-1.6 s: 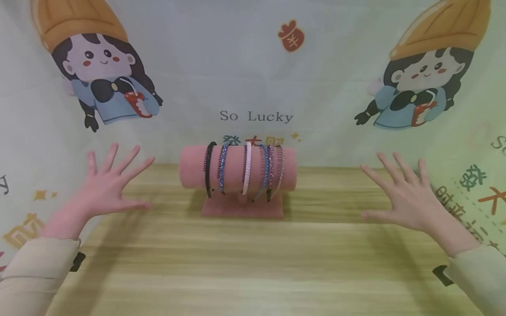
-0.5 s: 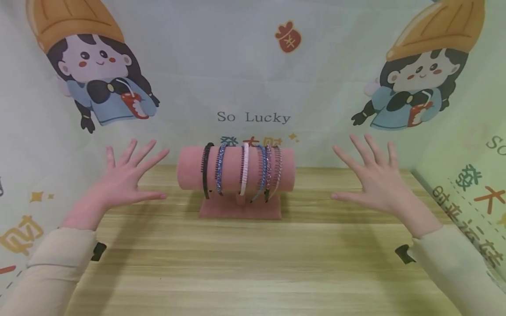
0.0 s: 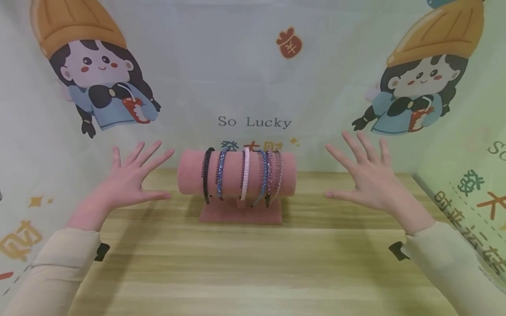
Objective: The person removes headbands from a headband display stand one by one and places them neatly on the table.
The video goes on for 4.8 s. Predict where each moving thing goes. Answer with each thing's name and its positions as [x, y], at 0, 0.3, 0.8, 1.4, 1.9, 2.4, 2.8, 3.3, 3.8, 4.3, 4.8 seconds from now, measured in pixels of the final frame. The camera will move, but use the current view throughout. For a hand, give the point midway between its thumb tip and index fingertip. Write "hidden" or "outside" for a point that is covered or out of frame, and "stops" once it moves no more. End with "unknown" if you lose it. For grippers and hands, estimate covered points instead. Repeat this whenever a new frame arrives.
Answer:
left hand: [172, 173] [176, 170] [183, 171] [190, 169] [192, 168] stops

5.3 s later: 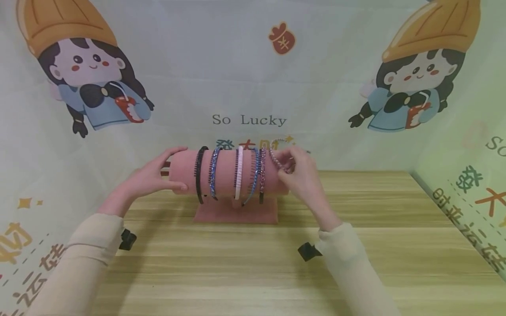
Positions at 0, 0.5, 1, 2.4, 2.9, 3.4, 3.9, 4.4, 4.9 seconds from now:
silver wire toothed headband: [277, 162] [278, 162] [281, 161] [288, 156] [291, 155] [291, 156] [294, 156] [302, 154] [305, 154]
right hand: [272, 166] [269, 165] [272, 164] [280, 157] [283, 160] [282, 156] [284, 159] [291, 157] [294, 158]

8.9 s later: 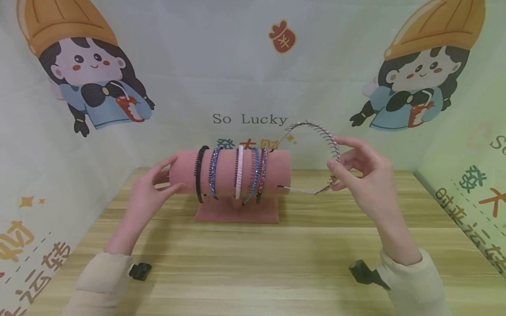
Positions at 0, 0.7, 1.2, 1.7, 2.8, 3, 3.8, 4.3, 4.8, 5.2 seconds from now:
silver wire toothed headband: [332, 144] [331, 145] [332, 146] [332, 147] [334, 147] [333, 147] [323, 158] [314, 180] [323, 182] [328, 180]
right hand: [318, 151] [318, 153] [319, 154] [318, 155] [323, 156] [324, 157] [324, 164] [315, 180] [318, 181] [322, 180]

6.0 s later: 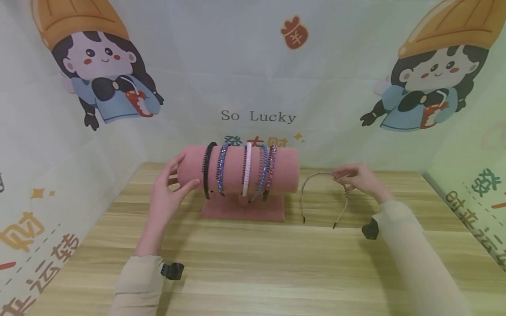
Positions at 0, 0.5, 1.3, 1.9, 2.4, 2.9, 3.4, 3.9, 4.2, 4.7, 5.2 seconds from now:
silver wire toothed headband: [323, 176] [317, 179] [313, 182] [312, 184] stops
right hand: [322, 175] [317, 180] [312, 181] [311, 184] [314, 186] [315, 186] [311, 185] [309, 186] [310, 186] [310, 186] [310, 181]

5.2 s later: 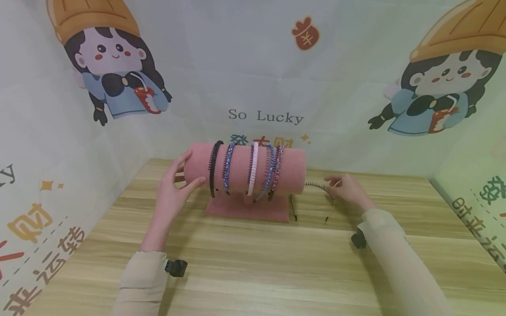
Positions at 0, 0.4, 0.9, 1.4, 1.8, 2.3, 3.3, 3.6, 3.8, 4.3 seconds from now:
right hand: [315, 182] [313, 174] [313, 159] [310, 146] [301, 140] [288, 138] [273, 147] [270, 150] [269, 151] [270, 157]

